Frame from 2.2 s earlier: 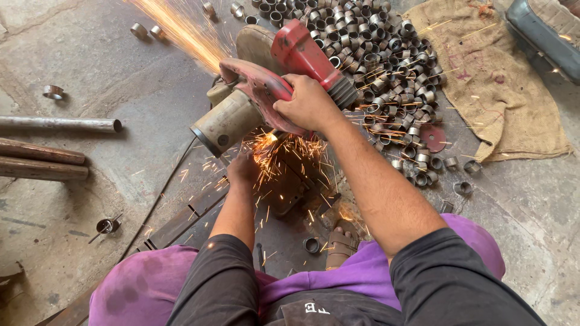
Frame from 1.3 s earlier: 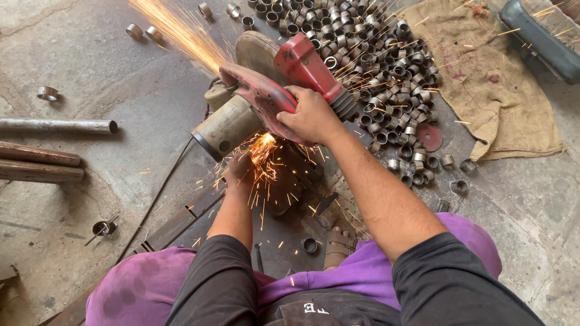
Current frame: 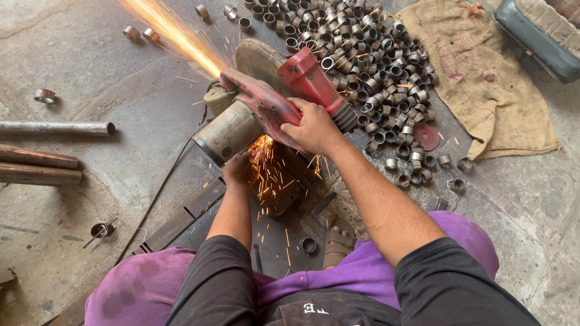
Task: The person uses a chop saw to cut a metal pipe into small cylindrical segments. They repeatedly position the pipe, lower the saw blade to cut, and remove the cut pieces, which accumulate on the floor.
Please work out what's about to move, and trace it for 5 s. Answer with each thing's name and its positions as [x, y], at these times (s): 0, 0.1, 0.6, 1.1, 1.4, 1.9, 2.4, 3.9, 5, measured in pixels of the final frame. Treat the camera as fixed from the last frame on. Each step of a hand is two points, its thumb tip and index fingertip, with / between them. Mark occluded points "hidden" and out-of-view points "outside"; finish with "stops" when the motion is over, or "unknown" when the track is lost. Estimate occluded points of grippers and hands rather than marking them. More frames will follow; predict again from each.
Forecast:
red chop saw: [267, 105] [268, 106] [270, 108] [256, 81] [251, 76] [252, 75] [252, 75] [246, 77] [245, 80]
red-handled pliers: hidden hidden [260, 155] [264, 150] [265, 153] [263, 155] [264, 149] [288, 161] [267, 141]
left hand: [252, 164]/[251, 156] [253, 163]/[248, 159] [263, 158]/[251, 159] [263, 156]/[250, 158] [261, 163]/[252, 159] [255, 165]/[251, 159] [262, 156]/[253, 155] [286, 166]/[282, 160] [262, 150]/[254, 146]
right hand: [284, 129]/[286, 103] [283, 128]/[285, 102] [288, 133]/[292, 107] [264, 77]/[267, 69] [249, 59]/[257, 50] [251, 58]/[256, 49] [251, 58]/[253, 40] [246, 57]/[255, 54] [247, 59]/[263, 63]

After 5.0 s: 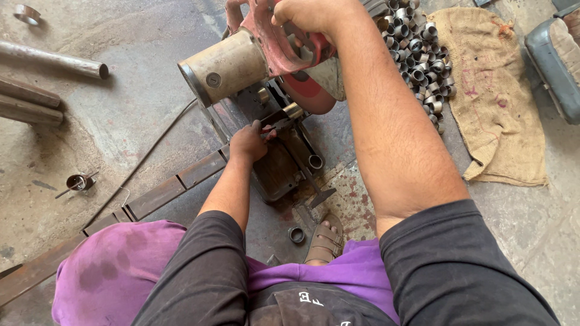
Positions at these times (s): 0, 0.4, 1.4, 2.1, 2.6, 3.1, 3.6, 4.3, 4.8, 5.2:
red chop saw: [270, 47] [269, 48] [271, 49] [269, 48] [272, 53] [272, 56] [273, 58] stops
right hand: [279, 21]/[294, 31] [277, 21]/[290, 23] [279, 22]/[292, 25] [281, 23]/[292, 29] [288, 36]/[290, 23] [288, 46]/[288, 35] [290, 50]/[288, 38] [289, 48]/[288, 38] [290, 49]/[291, 40] [293, 55]/[295, 44]

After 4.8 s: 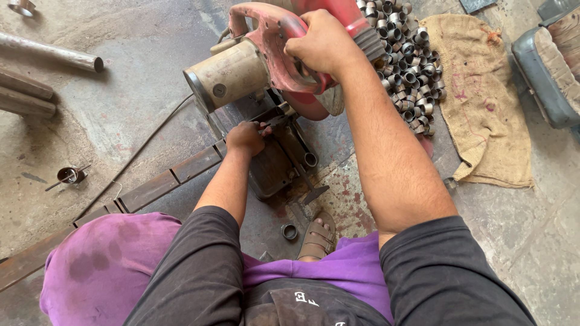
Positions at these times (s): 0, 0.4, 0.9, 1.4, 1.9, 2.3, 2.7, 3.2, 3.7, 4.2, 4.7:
red chop saw: [272, 58] [273, 61] [267, 43] [269, 49] [271, 56] [270, 55] [272, 55] [273, 59] stops
right hand: [290, 50]/[290, 40] [292, 55]/[294, 45] [287, 20]/[300, 34] [292, 27]/[303, 35] [291, 50]/[290, 40] [289, 48]/[289, 39] [291, 48]/[291, 41] [292, 53]/[293, 43] [293, 56]/[294, 48] [292, 57]/[294, 49] [293, 61]/[295, 51]

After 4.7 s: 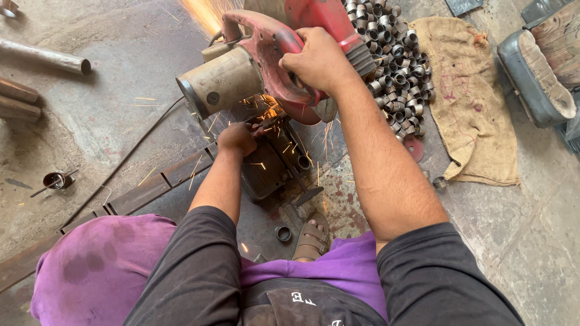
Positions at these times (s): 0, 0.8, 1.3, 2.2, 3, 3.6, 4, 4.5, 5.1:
red chop saw: [265, 65] [268, 69] [270, 69] [271, 73] [274, 76] [274, 79] [275, 83] [276, 83] [272, 76]
left hand: [252, 141]/[253, 128] [262, 133]/[247, 135] [257, 137]/[252, 131] [245, 135]/[245, 134] [248, 135]/[247, 133] [252, 136]/[249, 132] [253, 135]/[250, 131] [258, 135]/[255, 130] [261, 138]/[253, 135]
right hand: [284, 64]/[286, 53] [288, 70]/[289, 62] [288, 76]/[289, 65] [291, 86]/[292, 69] [293, 94]/[295, 75] [294, 100]/[297, 81] [294, 103]/[298, 86] [295, 106]/[298, 88] [293, 90]/[293, 77]

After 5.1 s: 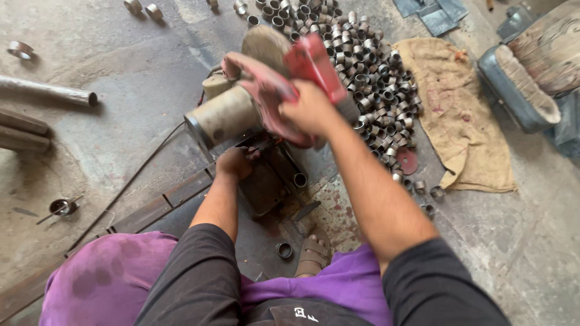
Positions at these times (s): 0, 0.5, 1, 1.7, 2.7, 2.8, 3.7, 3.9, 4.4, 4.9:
red chop saw: [265, 98] [257, 74] [259, 70] [256, 74] stops
red-handled pliers: hidden [252, 149] [303, 178] [280, 154] [307, 169] [311, 163] [321, 156] [302, 161] [291, 161] [286, 151]
short metal pipe piece: hidden [267, 133] [319, 176] [296, 159] hidden hidden hidden [301, 172] [298, 170] [301, 156]
cut metal ring: [300, 180] [300, 180] [300, 180] [300, 180] [313, 174] [313, 173] [322, 170] stops
left hand: [256, 156]/[248, 152] [243, 157]/[240, 151] [284, 179]/[292, 176] [275, 160]/[266, 157] [299, 177]/[294, 174] [303, 173]/[297, 170] [307, 172]/[310, 164] [296, 164]/[290, 154] [283, 166]/[280, 158] [283, 159]/[278, 155]
right hand: [285, 110]/[285, 97] [259, 48]/[263, 40] [263, 46]/[266, 44] [265, 51]/[274, 52] [264, 51]/[271, 50] [263, 52]/[272, 49] [263, 48]/[274, 48] [262, 52]/[275, 51] [261, 53]/[273, 54] [261, 52]/[271, 56]

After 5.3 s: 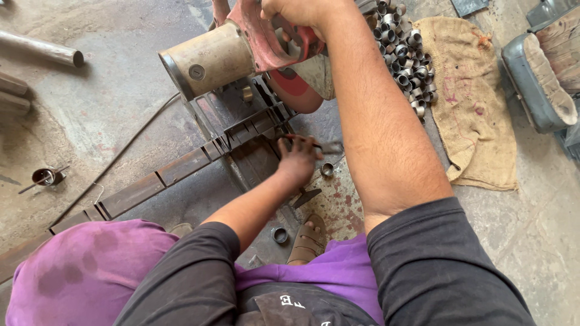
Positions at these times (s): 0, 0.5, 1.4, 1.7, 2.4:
red chop saw: [256, 43] [258, 40] [255, 33] stops
red-handled pliers: [320, 147] [305, 141] [261, 116] [280, 128] [290, 144]
short metal pipe piece: [318, 160] [334, 170] stops
left hand: [305, 161]/[316, 145] [295, 163]/[302, 157] [267, 129]/[269, 127] [279, 143]/[282, 141] [283, 160]/[297, 150]
right hand: [266, 15]/[280, 26] [269, 8]/[285, 15] outside outside outside

